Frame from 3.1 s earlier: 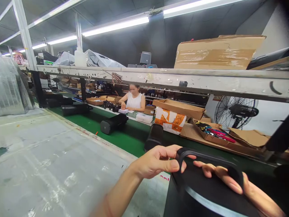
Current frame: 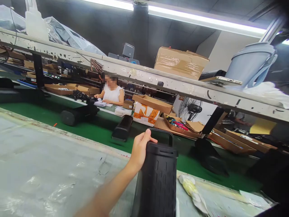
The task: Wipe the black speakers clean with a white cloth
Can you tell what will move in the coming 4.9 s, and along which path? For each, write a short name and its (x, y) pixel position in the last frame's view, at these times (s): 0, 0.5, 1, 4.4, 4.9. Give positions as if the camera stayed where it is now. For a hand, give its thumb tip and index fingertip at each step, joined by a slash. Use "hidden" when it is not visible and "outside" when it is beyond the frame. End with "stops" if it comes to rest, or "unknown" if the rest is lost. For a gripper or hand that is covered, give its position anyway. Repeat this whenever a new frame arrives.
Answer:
black speaker with handle: (158, 178) (154, 181) (154, 175) (214, 157) (200, 164)
left hand: (152, 128)/(157, 143) (147, 127)/(149, 142) (147, 126)/(147, 142) (208, 211)/(202, 156) (179, 168)/(180, 137)

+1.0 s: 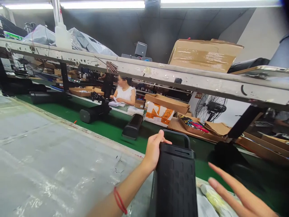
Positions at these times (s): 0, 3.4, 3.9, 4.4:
black speaker with handle: (175, 181) (260, 170) (241, 178) (195, 161)
left hand: (165, 126)/(164, 143) outside/(245, 168) (208, 179)/(208, 141) (210, 200)/(186, 131)

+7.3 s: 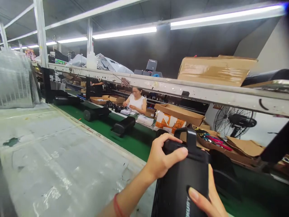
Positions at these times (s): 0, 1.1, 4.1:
black speaker with handle: (183, 181) (172, 190) (180, 194)
left hand: (187, 151)/(183, 145) (183, 151)/(179, 150) (180, 149)/(184, 155)

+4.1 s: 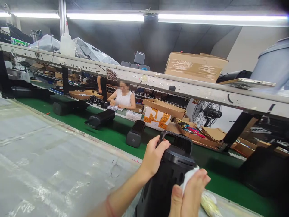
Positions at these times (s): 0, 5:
left hand: (167, 141)/(169, 145) (160, 136)/(162, 144)

